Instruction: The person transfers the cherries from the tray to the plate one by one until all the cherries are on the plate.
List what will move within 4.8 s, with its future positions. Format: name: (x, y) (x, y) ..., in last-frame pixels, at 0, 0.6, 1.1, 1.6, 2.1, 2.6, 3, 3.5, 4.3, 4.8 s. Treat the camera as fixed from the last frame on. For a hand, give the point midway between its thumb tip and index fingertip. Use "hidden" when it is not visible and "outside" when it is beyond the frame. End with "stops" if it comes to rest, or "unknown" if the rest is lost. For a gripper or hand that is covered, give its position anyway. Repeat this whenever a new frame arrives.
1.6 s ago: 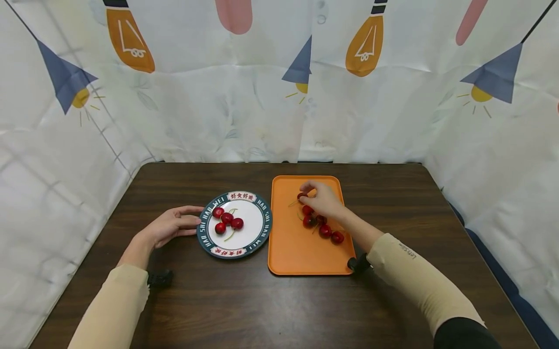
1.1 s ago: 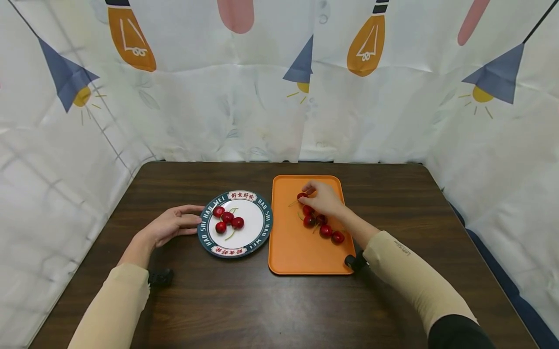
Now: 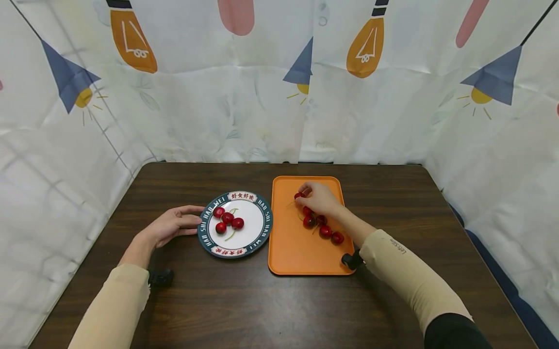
red cherry: (299, 197) (289, 199) (279, 202) (268, 205) (260, 210) (254, 214) (250, 214) stops
right hand: (289, 197) (279, 200) (269, 202) (257, 207) (248, 212) (242, 215) (238, 215) (238, 215) (254, 209) (269, 211)

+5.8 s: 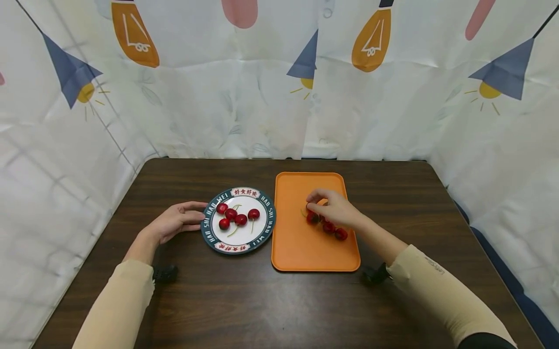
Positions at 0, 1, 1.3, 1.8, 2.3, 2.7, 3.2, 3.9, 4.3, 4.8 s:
red cherry: (310, 207) (310, 207) (310, 207) (308, 206) (308, 205) (308, 206) (308, 205) (307, 202) (302, 201) (293, 201)
right hand: (299, 205) (306, 207) (302, 207) (299, 206) (298, 205) (299, 206) (298, 207) (298, 203) (293, 202) (282, 203)

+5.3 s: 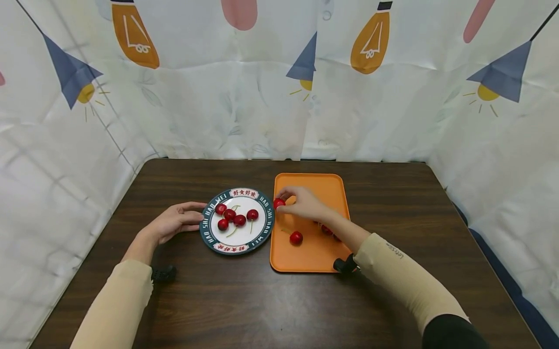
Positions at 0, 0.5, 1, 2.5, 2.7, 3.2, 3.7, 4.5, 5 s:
red cherry: (279, 205) (268, 210) (261, 216) (258, 222) stops
right hand: (267, 206) (256, 212) (249, 218) (269, 211) (275, 213) (288, 215) (299, 213) (307, 216) (311, 210)

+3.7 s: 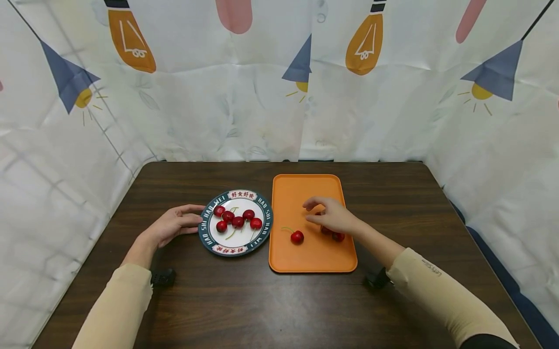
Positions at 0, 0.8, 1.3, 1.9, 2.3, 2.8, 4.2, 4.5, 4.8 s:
dark red cherry: (319, 215) (319, 214) (320, 211) (320, 212) (318, 212) (315, 212) (301, 204) (293, 205) (280, 209)
right hand: (297, 214) (304, 216) (308, 211) (313, 212) (309, 212) (306, 212) (291, 205) (281, 207) (269, 211)

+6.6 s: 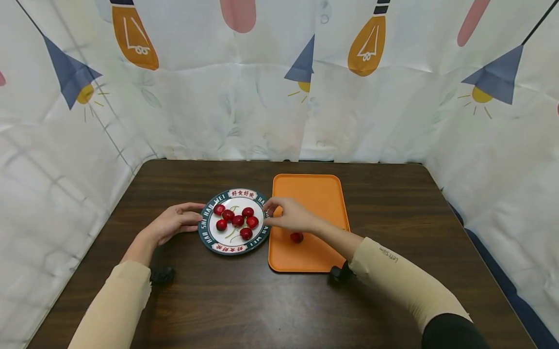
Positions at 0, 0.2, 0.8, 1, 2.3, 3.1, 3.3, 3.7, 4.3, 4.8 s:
red cherry: (297, 237) (297, 237) (297, 237) (296, 236) (291, 233) (275, 226) (270, 226) (264, 227) (254, 228) (243, 225)
right hand: (254, 219) (263, 219) (285, 229) (287, 235) (282, 236) (263, 230) (259, 229) (252, 229) (242, 230) (231, 228)

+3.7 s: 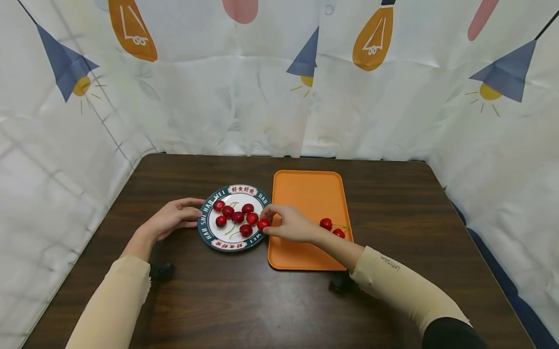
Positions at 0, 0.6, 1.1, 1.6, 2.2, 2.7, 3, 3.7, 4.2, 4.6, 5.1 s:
red cherry: (264, 225) (254, 225) (243, 222) stops
right hand: (252, 227) (242, 228) (231, 225) (233, 223) (259, 221) (287, 212) (302, 213) (317, 220) (317, 224) (317, 225) (312, 217)

